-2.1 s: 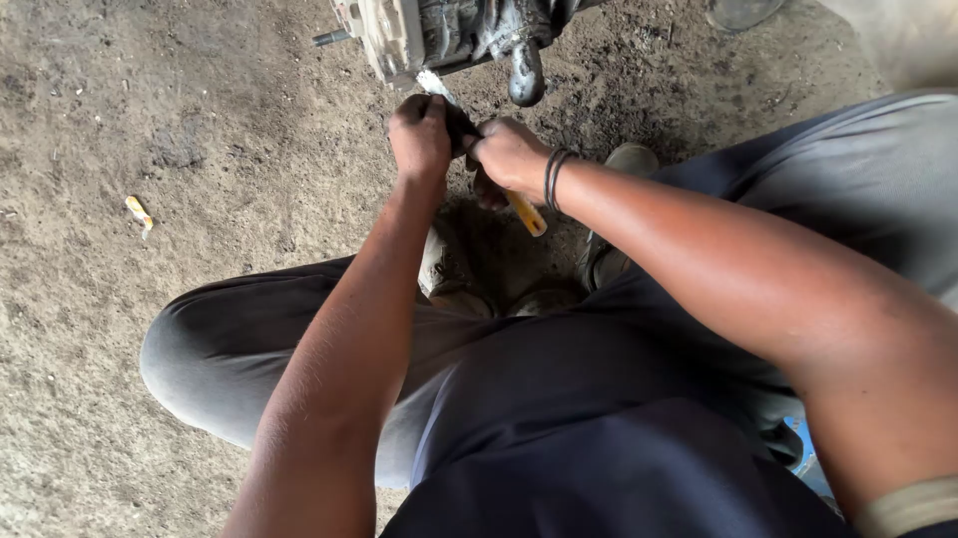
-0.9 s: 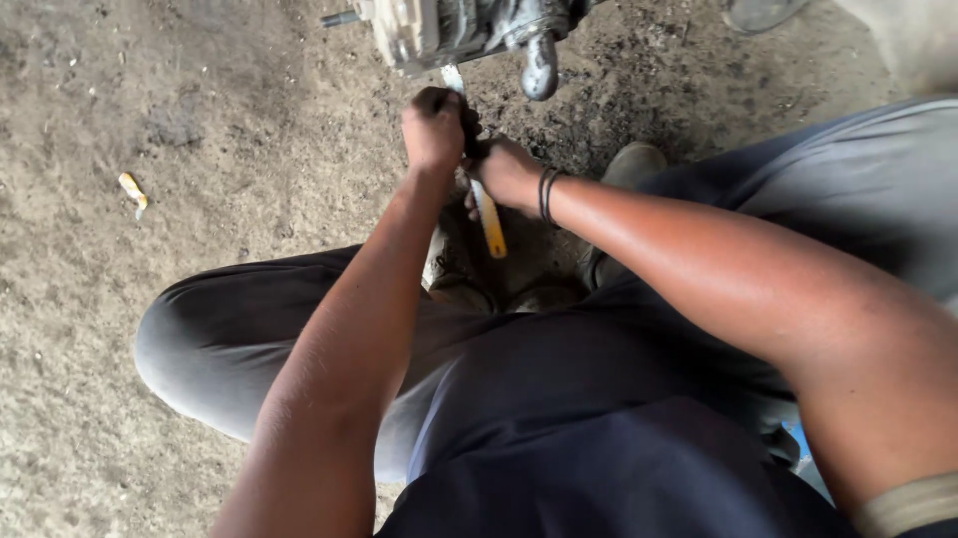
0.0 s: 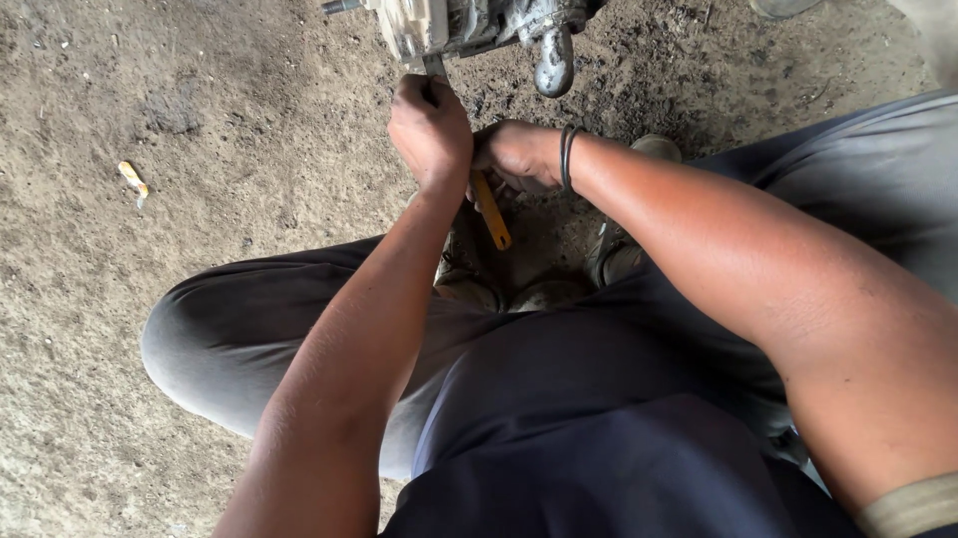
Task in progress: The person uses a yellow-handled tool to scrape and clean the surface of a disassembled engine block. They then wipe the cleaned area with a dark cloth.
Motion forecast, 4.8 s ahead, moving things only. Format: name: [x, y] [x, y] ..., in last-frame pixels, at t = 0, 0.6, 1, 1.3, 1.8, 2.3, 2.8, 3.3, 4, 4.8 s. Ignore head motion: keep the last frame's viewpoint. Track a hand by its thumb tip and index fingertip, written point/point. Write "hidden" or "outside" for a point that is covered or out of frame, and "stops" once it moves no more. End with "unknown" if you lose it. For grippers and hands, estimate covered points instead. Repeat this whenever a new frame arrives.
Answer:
yellow-handled scraper blade: [469, 152] [477, 150] [487, 140] [483, 127] [489, 140] [481, 145] [447, 143] [452, 157] [447, 164] [443, 163]
left hand: [429, 81]/[435, 91] [439, 81]/[446, 84] [447, 71]/[457, 71] [435, 81]/[446, 77] [437, 72]/[445, 73] [428, 86]/[439, 93] [386, 78]/[405, 84] [400, 86]/[411, 99] stops
right hand: [490, 159]/[479, 173] [466, 153]/[468, 169] [480, 144]/[481, 148] [501, 148]/[496, 145] [479, 135]/[485, 153] [478, 148]/[479, 154] [451, 149]/[451, 148] [463, 167]/[460, 179] [441, 161]/[434, 183] [439, 170]/[437, 182]

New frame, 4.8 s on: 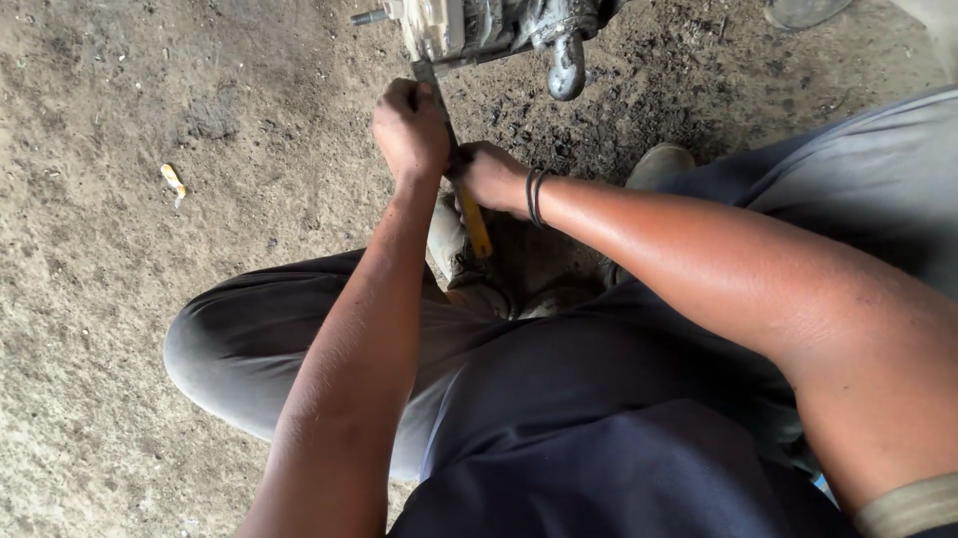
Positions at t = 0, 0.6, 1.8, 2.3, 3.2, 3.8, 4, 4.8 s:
left hand: [418, 86]/[427, 93] [418, 75]/[430, 90] [420, 70]/[428, 90] [420, 71]/[427, 92] [419, 77]/[427, 102] [422, 66]/[424, 97] [416, 63]/[426, 89] [434, 65]/[436, 83]

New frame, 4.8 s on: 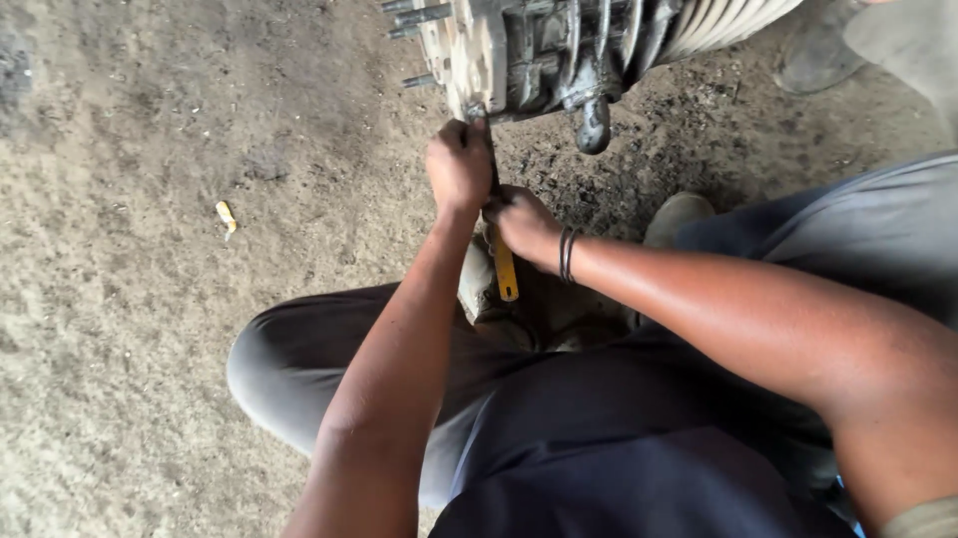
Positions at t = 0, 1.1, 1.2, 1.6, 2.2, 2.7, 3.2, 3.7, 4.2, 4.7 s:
yellow-handled scraper blade: [493, 202] [491, 190] [496, 194] [496, 185] [500, 198] [497, 187] [495, 183] [490, 190] [494, 194] [501, 175]
left hand: [476, 112]/[475, 128] [474, 106]/[479, 128] [469, 109]/[477, 136] [471, 104]/[481, 128] [472, 107]/[477, 134] [466, 103]/[478, 126] [471, 98]/[478, 124] [486, 96]/[484, 126] [490, 125]/[487, 135] [481, 95]/[486, 111]
right hand: [486, 202]/[475, 202] [495, 200]/[475, 203] [495, 195]/[479, 207] [493, 185]/[477, 201] [500, 197]/[484, 207] [495, 191]/[481, 206] [496, 195]/[488, 204] [483, 191]/[475, 214] [487, 188]/[484, 205] [496, 166]/[481, 183]

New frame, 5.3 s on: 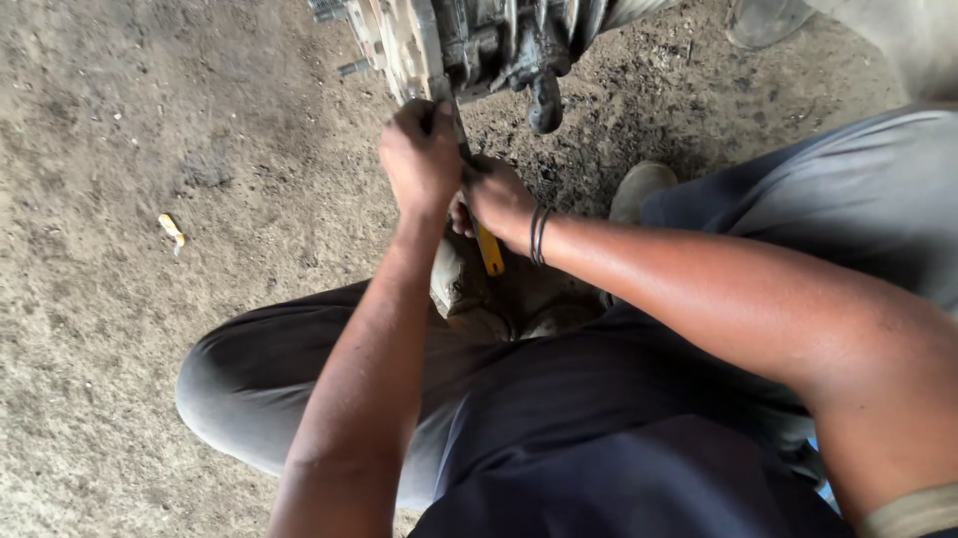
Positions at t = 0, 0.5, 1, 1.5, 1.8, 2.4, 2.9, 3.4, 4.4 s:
yellow-handled scraper blade: [467, 176] [473, 172] [470, 180] [475, 179] [471, 189] [466, 195] [464, 163] [468, 171] [469, 210]
left hand: [441, 98]/[447, 118] [438, 91]/[447, 117] [434, 98]/[445, 120] [442, 99]/[453, 124] [437, 101]/[451, 127] [433, 111]/[442, 135] [431, 68]/[443, 102] [436, 67]/[443, 112] [445, 130]/[454, 154]
right hand: [461, 165]/[444, 180] [468, 156]/[466, 186] [467, 172]/[457, 192] [469, 172]/[458, 191] [470, 177]/[458, 196] [463, 184]/[453, 203] [458, 157]/[448, 175] [468, 158]/[455, 186] [469, 199]/[455, 220]

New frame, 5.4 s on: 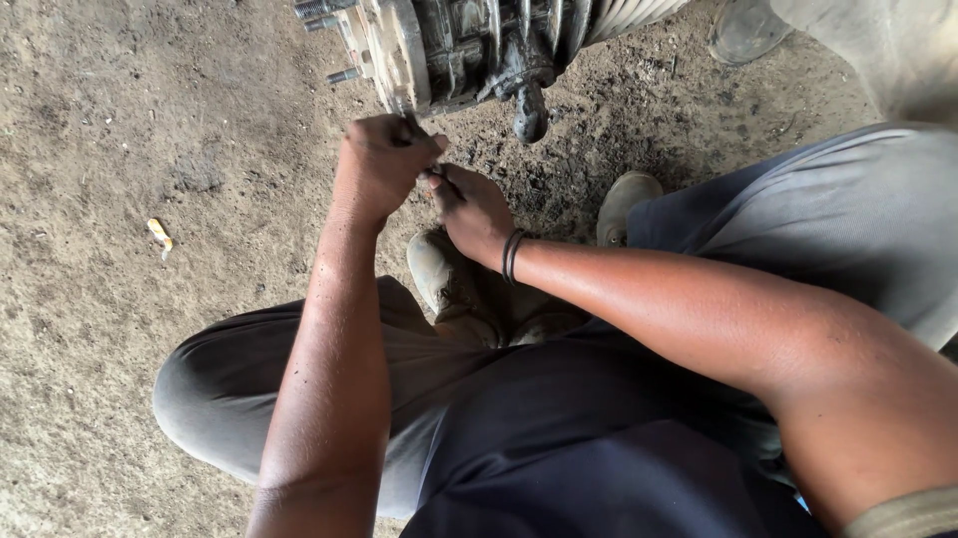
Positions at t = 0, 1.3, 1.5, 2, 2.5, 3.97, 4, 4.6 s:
yellow-handled scraper blade: [449, 188] [435, 202] [445, 213] [454, 193] [444, 169] stops
left hand: [436, 139]/[424, 151] [338, 92]/[357, 99] [334, 120]/[336, 118] [420, 154]/[424, 143] [429, 128]/[428, 123] [421, 127]/[429, 125] [421, 127]/[429, 122] [426, 122]/[436, 121]
right hand: [434, 178]/[428, 183] [419, 190]/[431, 226] [426, 197]/[437, 230] [448, 163]/[444, 209] [435, 149]/[439, 177] [433, 142]/[423, 158] [434, 141]/[423, 160] [437, 146]/[433, 175]

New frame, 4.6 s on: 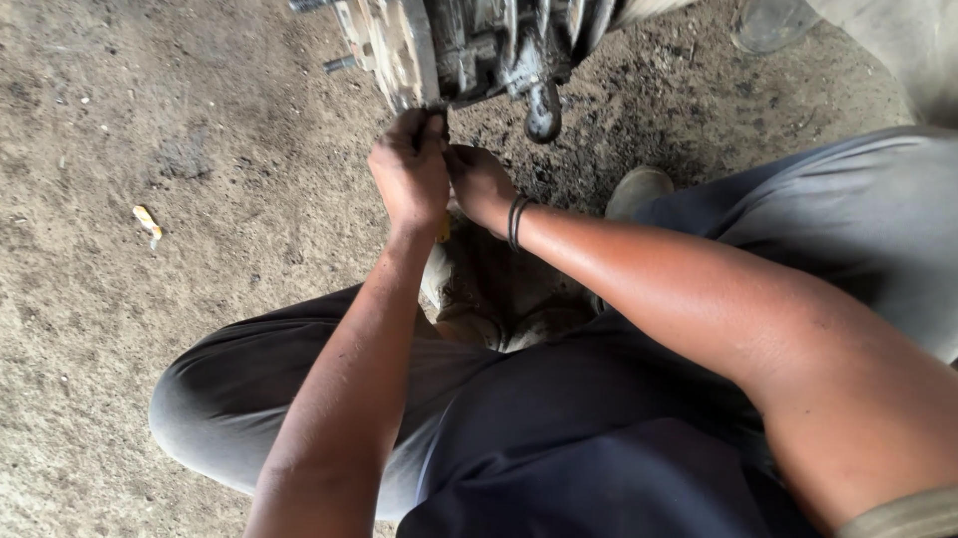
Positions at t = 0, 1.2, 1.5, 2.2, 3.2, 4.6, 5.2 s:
yellow-handled scraper blade: [445, 172] [446, 194] [450, 195] [453, 200] [460, 197] [457, 179] [452, 170]
left hand: [434, 125]/[444, 123] [425, 122]/[433, 122] [419, 117]/[436, 125] [423, 114]/[435, 121] [425, 103]/[438, 112] [421, 84]/[438, 109] [414, 62]/[432, 103]
right hand: [444, 147]/[440, 176] [444, 164]/[439, 191] [446, 161]/[440, 193] [452, 167]/[443, 192] [450, 151]/[443, 183] [453, 139]/[445, 167] [444, 122]/[440, 164]

